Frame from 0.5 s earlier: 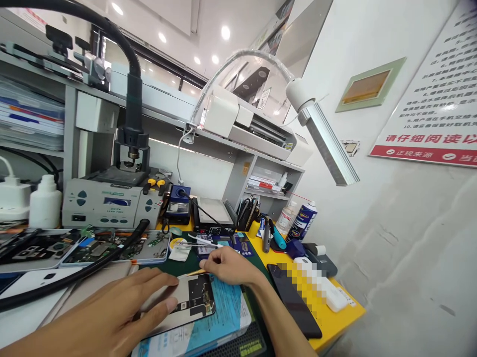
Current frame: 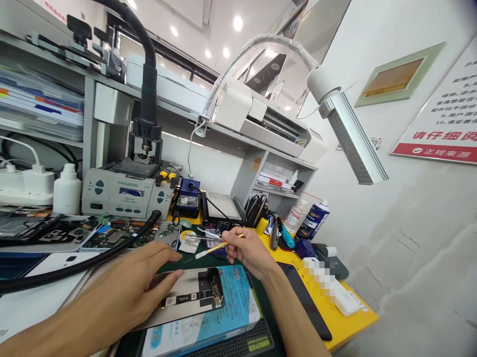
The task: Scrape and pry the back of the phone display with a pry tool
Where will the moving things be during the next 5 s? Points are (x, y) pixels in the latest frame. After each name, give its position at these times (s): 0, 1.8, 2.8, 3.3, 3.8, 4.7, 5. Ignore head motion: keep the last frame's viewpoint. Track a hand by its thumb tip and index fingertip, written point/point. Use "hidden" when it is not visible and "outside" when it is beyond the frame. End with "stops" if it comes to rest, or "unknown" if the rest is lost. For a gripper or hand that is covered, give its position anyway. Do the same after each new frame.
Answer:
gold-handled pry tool: (221, 246) (232, 230) (228, 232) (225, 238) (224, 243) (220, 247) (220, 246)
right hand: (218, 231)/(231, 243) (214, 223)/(219, 240) (208, 235)/(215, 242) (205, 238)/(216, 247) (203, 258)/(214, 261) (200, 267)/(211, 268) (200, 270)/(210, 269)

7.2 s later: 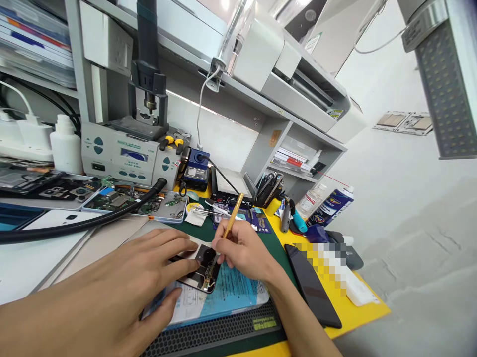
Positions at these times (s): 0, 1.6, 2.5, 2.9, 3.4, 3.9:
gold-handled pry tool: (230, 223) (229, 225) (237, 220) (237, 220) (240, 218) (235, 223)
right hand: (208, 248)/(217, 249) (207, 247)/(216, 248) (206, 230)/(222, 234) (207, 232)/(222, 234) (218, 225)/(227, 230) (211, 236)/(222, 237)

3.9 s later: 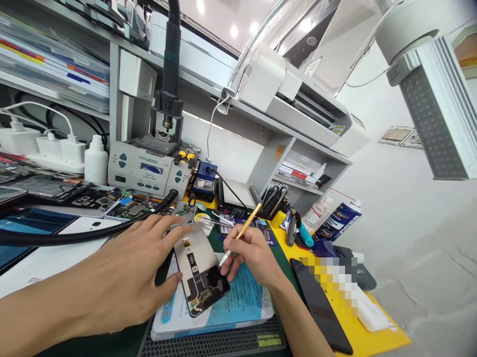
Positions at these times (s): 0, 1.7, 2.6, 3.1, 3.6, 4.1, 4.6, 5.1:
gold-handled pry tool: (241, 234) (223, 253) (217, 257) (218, 257) (219, 256) stops
right hand: (218, 246)/(228, 247) (186, 287)/(205, 275) (181, 288)/(196, 284) (179, 295)/(200, 280) (180, 292)/(201, 280) (183, 289)/(204, 278) stops

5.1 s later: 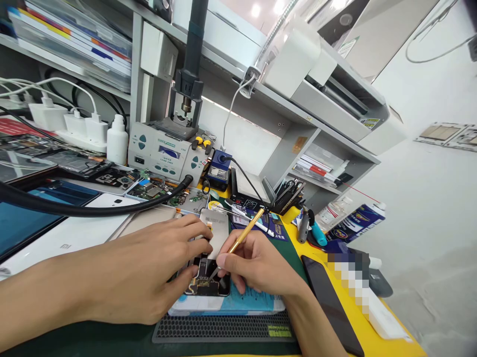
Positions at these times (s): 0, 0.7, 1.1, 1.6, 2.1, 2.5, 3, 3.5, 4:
right hand: (201, 271)/(221, 263) (199, 269)/(224, 263) (196, 272)/(224, 265) (196, 269)/(222, 265) (198, 266)/(221, 264) (195, 282)/(214, 270) (193, 288)/(211, 272) (190, 287)/(215, 272) (191, 285)/(218, 269)

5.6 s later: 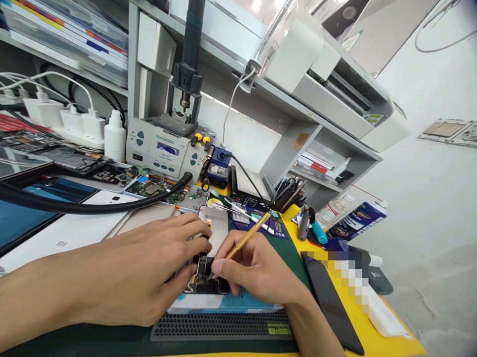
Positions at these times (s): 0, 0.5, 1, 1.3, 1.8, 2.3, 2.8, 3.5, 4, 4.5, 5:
right hand: (190, 284)/(221, 267) (191, 284)/(221, 265) (192, 285)/(221, 266) (193, 287)/(221, 267) (194, 282)/(222, 264) (195, 283)/(221, 263) (197, 274)/(219, 258) (187, 288)/(213, 266) (187, 281)/(213, 266) (187, 279)/(213, 263) (186, 272)/(215, 262)

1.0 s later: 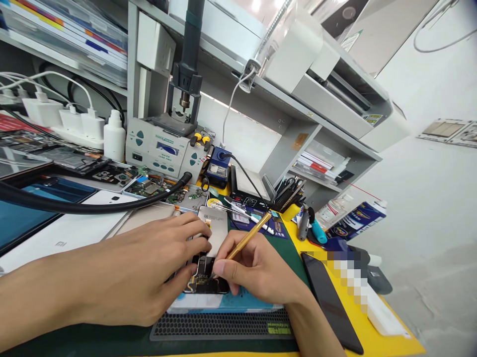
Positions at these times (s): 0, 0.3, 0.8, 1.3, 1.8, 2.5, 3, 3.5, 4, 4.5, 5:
right hand: (192, 285)/(221, 266) (192, 286)/(221, 267) (193, 281)/(222, 264) (194, 283)/(220, 263) (197, 274)/(218, 258) (186, 288)/(213, 266) (187, 281)/(212, 265) (186, 279)/(212, 263) (186, 272)/(215, 262) stops

